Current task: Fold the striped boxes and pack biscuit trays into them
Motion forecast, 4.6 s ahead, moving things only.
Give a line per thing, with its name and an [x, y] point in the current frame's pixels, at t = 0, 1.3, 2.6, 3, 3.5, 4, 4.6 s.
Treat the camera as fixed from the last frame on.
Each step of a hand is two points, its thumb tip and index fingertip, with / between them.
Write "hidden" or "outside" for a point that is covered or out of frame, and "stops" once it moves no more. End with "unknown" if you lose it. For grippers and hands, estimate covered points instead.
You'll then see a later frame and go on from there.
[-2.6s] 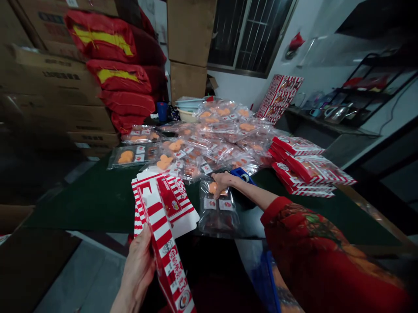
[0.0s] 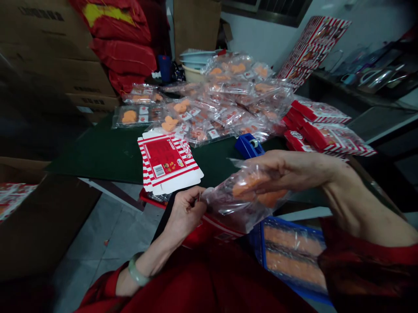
red striped biscuit box: [210, 230] [198, 216] [197, 215] [195, 218] [194, 218] [196, 223] [197, 224]
wrapped biscuit tray: [243, 197] hidden [204, 192] [199, 197] [200, 188] [197, 198] hidden
left hand: [211, 201]/[213, 199] [204, 209]/[203, 203] [190, 203]/[189, 193] [184, 207]/[172, 193] [175, 198]/[174, 191] [184, 198]/[180, 187] [190, 198]/[187, 208]
right hand: [253, 196]/[238, 193] [216, 197]/[209, 190] [215, 207]/[218, 191] [207, 211]/[211, 204] [219, 204]/[217, 188] [221, 202]/[224, 186] [228, 205]/[217, 208]

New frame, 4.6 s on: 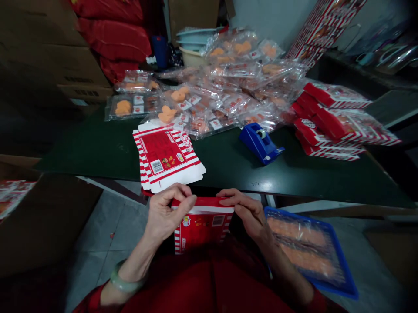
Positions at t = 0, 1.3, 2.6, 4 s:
red striped biscuit box: [201, 226] [206, 227] [209, 213] [214, 223]
left hand: [193, 198]/[189, 208] [194, 214]/[210, 200] [198, 201]/[200, 201] [203, 202]/[203, 198]
right hand: [235, 204]/[222, 208] [222, 202]/[206, 202] [272, 147]/[277, 147] [277, 158]/[274, 160]

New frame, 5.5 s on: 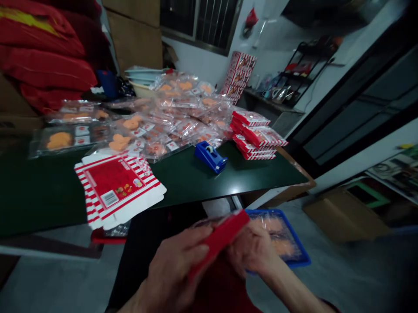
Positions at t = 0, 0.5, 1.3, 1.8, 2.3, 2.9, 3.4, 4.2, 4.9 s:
red striped biscuit box: [219, 246] [284, 174] [253, 129] stops
red striped biscuit box: [119, 184] [119, 184] [119, 184] [122, 191] [117, 191] [85, 213] [68, 191] [155, 211] [177, 231]
stack of flat striped boxes: [120, 190] [120, 190] [120, 190] [128, 197] [127, 197] [101, 219] [84, 206] [89, 205] [89, 205]
left hand: [205, 253]/[213, 250] [210, 210]/[215, 184] [120, 224]/[126, 207] [118, 229]/[123, 223] [102, 222]/[84, 230] [22, 236]/[17, 243] outside [167, 223]/[156, 204] [164, 222]/[160, 218]
right hand: [237, 218]/[228, 241] [302, 174]/[298, 176] [169, 192]/[164, 180] [99, 176]/[96, 171] [98, 163]/[103, 159] [89, 183]/[104, 172] [63, 146]/[82, 146] [181, 202]/[195, 168] [196, 217]/[192, 209]

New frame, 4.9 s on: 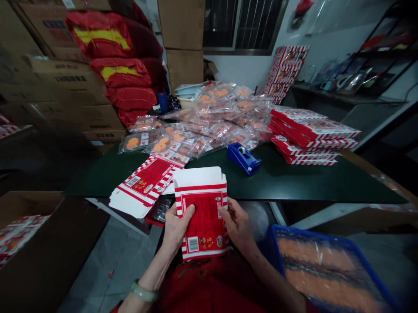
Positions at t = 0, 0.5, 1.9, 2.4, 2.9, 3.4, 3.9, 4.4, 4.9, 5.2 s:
red striped biscuit box: [202, 216] [202, 210] [202, 219] [199, 219] [198, 221] [196, 220] [192, 226] [191, 228] [193, 224] [191, 224]
left hand: [193, 207]/[191, 205] [188, 202]/[191, 205] [181, 191]/[183, 194] [185, 191]/[181, 183] [185, 197]/[189, 197] [192, 195]/[194, 195] [185, 200]/[192, 204] [184, 211]/[191, 201] [187, 203]/[191, 201] [186, 204]/[189, 201]
right hand: [220, 208]/[218, 201] [223, 215]/[220, 209] [224, 202]/[224, 191] [222, 193]/[222, 188] [221, 196]/[212, 200] [211, 198]/[208, 196] [208, 201]/[203, 207] [211, 208]/[199, 200] [258, 158]/[256, 159] [252, 157]/[254, 159]

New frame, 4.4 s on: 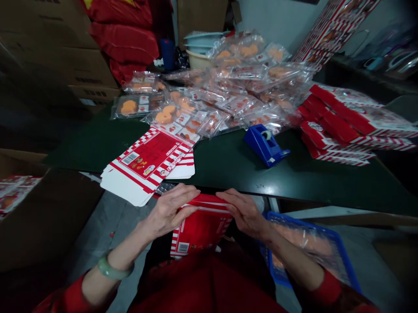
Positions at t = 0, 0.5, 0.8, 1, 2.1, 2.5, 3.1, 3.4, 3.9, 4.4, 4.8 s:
red striped biscuit box: [201, 226] [204, 222] [202, 222] [200, 221] [209, 214] [222, 216] [197, 207] [184, 208] [177, 225] [150, 215] [144, 206]
wrapped biscuit tray: [178, 124] [178, 124] [178, 124] [178, 124] [178, 124] [178, 124] [178, 124] [178, 124] [178, 124] [176, 124] [219, 158]
left hand: [193, 206]/[202, 195] [197, 196]/[203, 194] [195, 197]/[200, 194] [194, 196]/[200, 195] [199, 213]/[195, 213] [217, 226]/[217, 229] [167, 215]/[154, 220] [130, 227]/[116, 221] [147, 227]/[151, 220] [121, 217]/[129, 216] [122, 190]/[128, 193]
right hand: [226, 206]/[213, 195] [288, 147]/[283, 148] [276, 145]/[279, 147] [282, 141]/[285, 144] [247, 208]/[245, 221] [232, 207]/[240, 225] [215, 211]/[219, 221] [234, 202]/[232, 202] [191, 185]/[187, 189] [185, 131]/[178, 128] [202, 171]/[202, 165]

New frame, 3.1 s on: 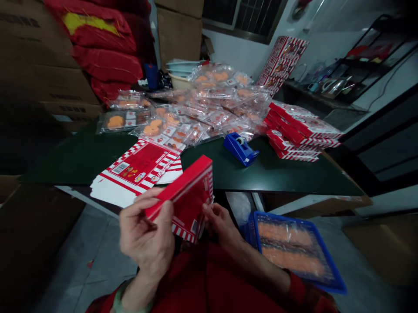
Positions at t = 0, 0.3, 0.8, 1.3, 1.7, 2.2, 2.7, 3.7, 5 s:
red striped biscuit box: [187, 200] [177, 202] [171, 223] [143, 218] [137, 212] [178, 217] [199, 206] [211, 230] [189, 218]
wrapped biscuit tray: [163, 136] [163, 136] [163, 136] [164, 135] [204, 161] [214, 176] [219, 166] [254, 195] [188, 192]
left hand: [164, 202]/[155, 204] [130, 221]/[115, 218] [143, 226]/[145, 222] [116, 221]/[121, 224] [115, 196]/[119, 201] [154, 203]/[155, 205] [184, 190]/[185, 190] [198, 212]/[196, 214] [181, 204]/[177, 191]
right hand: [203, 204]/[208, 215] [218, 193]/[217, 196] [182, 181]/[179, 185] [173, 141]/[167, 139] [190, 174]/[190, 169] [236, 172]/[245, 171] [235, 163]/[234, 165] [264, 189]/[257, 183] [199, 204]/[192, 209]

